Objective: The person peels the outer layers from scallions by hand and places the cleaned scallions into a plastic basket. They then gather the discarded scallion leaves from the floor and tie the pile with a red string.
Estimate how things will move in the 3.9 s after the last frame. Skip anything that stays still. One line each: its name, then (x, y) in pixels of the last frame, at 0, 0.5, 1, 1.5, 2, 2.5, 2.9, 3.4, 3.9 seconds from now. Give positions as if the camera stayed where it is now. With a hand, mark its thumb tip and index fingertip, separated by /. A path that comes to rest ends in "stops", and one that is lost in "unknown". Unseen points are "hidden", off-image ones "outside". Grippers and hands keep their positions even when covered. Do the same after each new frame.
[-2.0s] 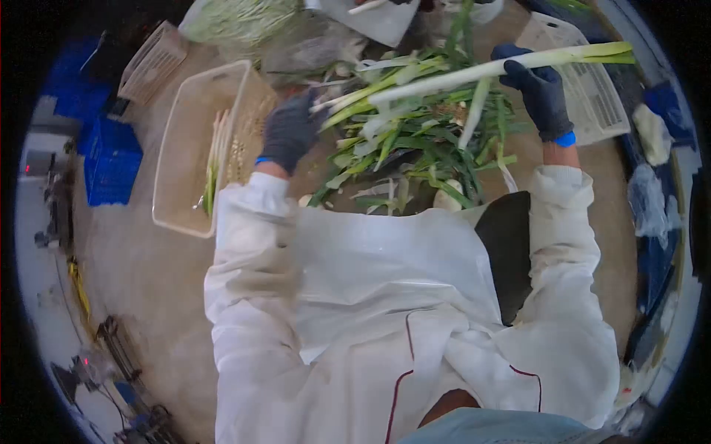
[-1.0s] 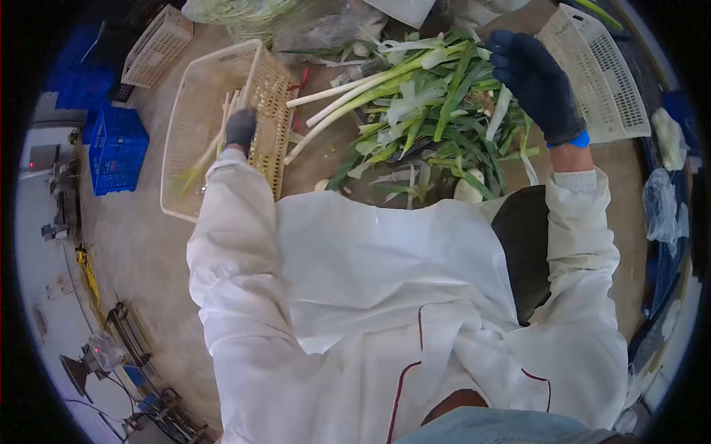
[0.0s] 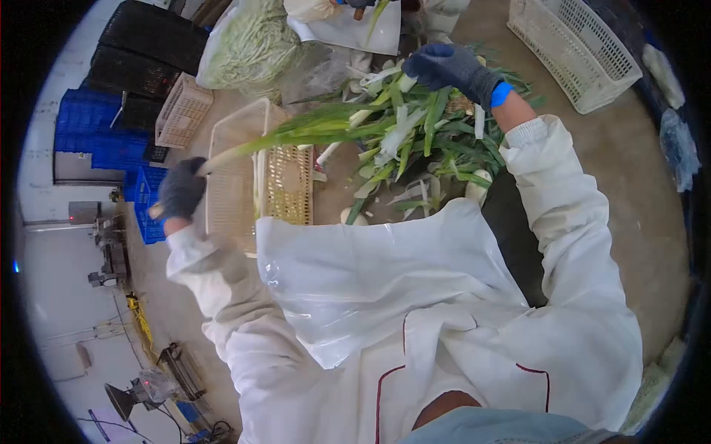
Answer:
thick white and green scallion: (261, 143) (327, 107) (359, 92) (323, 104) (350, 94) (331, 106) (332, 113) (331, 110) (319, 122)
left hand: (203, 177)/(207, 163) (276, 158)/(276, 144) (346, 101)/(354, 90) (335, 113)/(333, 105) (358, 129)/(365, 125) (316, 100)/(320, 99) (308, 117)/(306, 107) (303, 106)/(320, 96) (301, 114)/(297, 107)
right hand: (415, 57)/(408, 66) (356, 139)/(350, 121) (357, 135)/(355, 126) (352, 119)/(346, 132) (375, 98)/(371, 144) (361, 119)/(365, 118) (357, 119)/(360, 158) (360, 124)/(372, 154) (361, 128)/(358, 153)

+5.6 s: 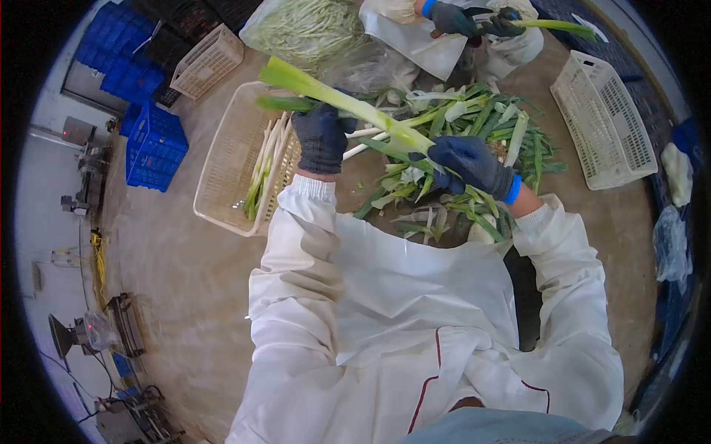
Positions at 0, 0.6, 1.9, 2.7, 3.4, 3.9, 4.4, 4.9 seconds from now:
thick white and green scallion: (389, 125) (404, 111) (403, 124) (424, 109) (445, 124) (426, 124) (435, 119) (412, 113)
left hand: (350, 108)/(343, 95) (372, 129)/(377, 119) (396, 110)/(399, 106) (337, 93)/(346, 92) (376, 107)/(376, 100) (418, 117)/(422, 114) (351, 101)/(362, 99) (418, 137)/(427, 122)
right hand: (435, 150)/(426, 154) (442, 144)/(438, 138) (440, 145)/(428, 156) (444, 133)/(446, 136) (458, 122)/(435, 150) (447, 125)/(429, 146) (453, 123)/(430, 153) (425, 143)/(424, 141)

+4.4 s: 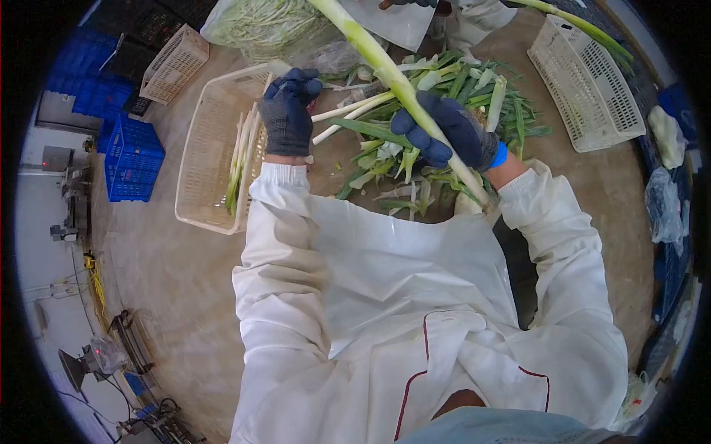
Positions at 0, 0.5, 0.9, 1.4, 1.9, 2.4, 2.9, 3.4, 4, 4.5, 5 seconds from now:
thick white and green scallion: (400, 89) (376, 86) (383, 90) (449, 84) (520, 92) (502, 78) (466, 105) (468, 96) (482, 91) (486, 93) (462, 87)
left hand: (311, 82)/(322, 78) (385, 111)/(393, 93) (381, 109)/(382, 101) (263, 93)/(269, 92) (231, 81)/(235, 70) (437, 125)/(427, 99) (402, 109)/(405, 110) (299, 78)/(303, 74) (412, 93)/(395, 66) (329, 101)/(315, 87) (382, 122)/(379, 103)
right hand: (420, 91)/(398, 126) (393, 116)/(393, 114) (390, 126)/(387, 110) (470, 95)/(462, 74) (529, 95)/(522, 75) (488, 93)/(474, 78) (479, 114)/(476, 98) (492, 106)/(497, 96) (488, 99)/(474, 82) (509, 88)/(494, 72) (493, 87)/(490, 61)

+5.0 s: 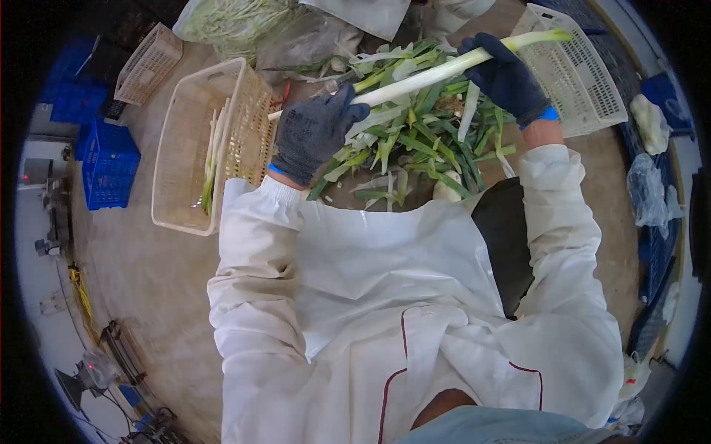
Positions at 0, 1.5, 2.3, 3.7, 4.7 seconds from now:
thick white and green scallion: (439, 73) (471, 60) (451, 61) (490, 56) (356, 83)
left hand: (354, 112)/(351, 92) (292, 76)/(297, 68) (332, 90)/(337, 82) (336, 93)/(330, 69) (307, 110)/(310, 89)
right hand: (471, 73)/(468, 47) (506, 63)/(504, 40) (496, 66)/(494, 45) (537, 48)/(518, 32) (533, 47)/(534, 34)

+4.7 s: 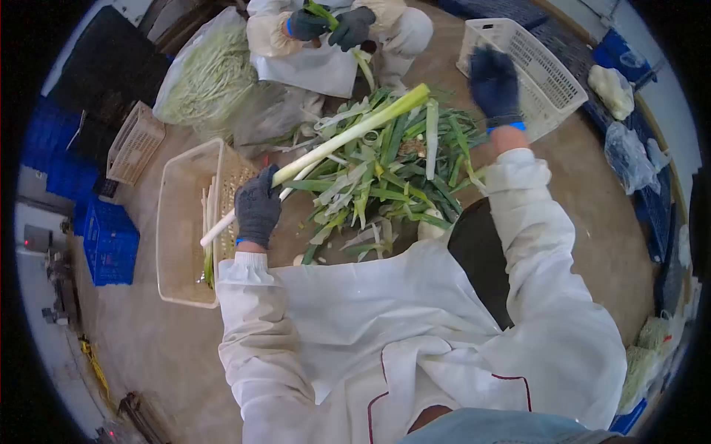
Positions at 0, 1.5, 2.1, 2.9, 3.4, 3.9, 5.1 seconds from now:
leafy white and green scallion: hidden (335, 155) (317, 115) (318, 144) (382, 112) (262, 147) (272, 143)
left hand: (280, 186)/(278, 167) (307, 196)/(302, 189) (249, 190)/(243, 180) (307, 142)/(307, 140) (295, 169)/(282, 169) (233, 135)/(242, 126) (250, 143)/(256, 139)
right hand: (466, 71)/(465, 57) (395, 103)/(387, 109) (375, 107)/(365, 97) (352, 121)/(342, 114) (415, 76)/(403, 63) (380, 109)/(368, 102) (322, 164)/(325, 176)

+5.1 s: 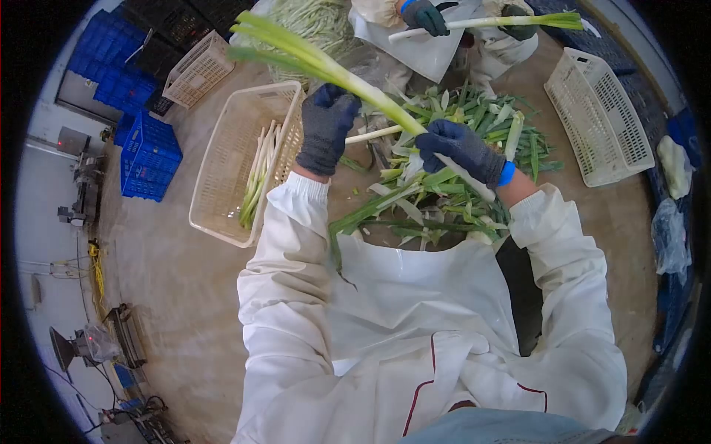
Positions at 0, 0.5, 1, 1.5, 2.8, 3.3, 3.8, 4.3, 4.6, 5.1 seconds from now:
leafy white and green scallion: (378, 100) (406, 104) (369, 96) (373, 107) (383, 93) (382, 94) (432, 88) (431, 104) (425, 114) (449, 118)
left hand: (354, 92)/(361, 90) (371, 100)/(371, 80) (330, 80)/(353, 80) (298, 96)/(295, 91) (372, 92)/(389, 93) (395, 111)/(407, 104) (401, 116)/(404, 103) (413, 120)/(410, 93) (404, 113)/(403, 109) (310, 97)/(311, 94)
right hand: (424, 138)/(421, 152) (437, 126)/(436, 160) (434, 136)/(444, 125) (444, 142)/(443, 191) (437, 135)/(443, 121) (433, 136)/(437, 124) (447, 118)/(430, 130) (455, 101)/(439, 95) (460, 102)/(441, 98) (464, 129)/(453, 112)

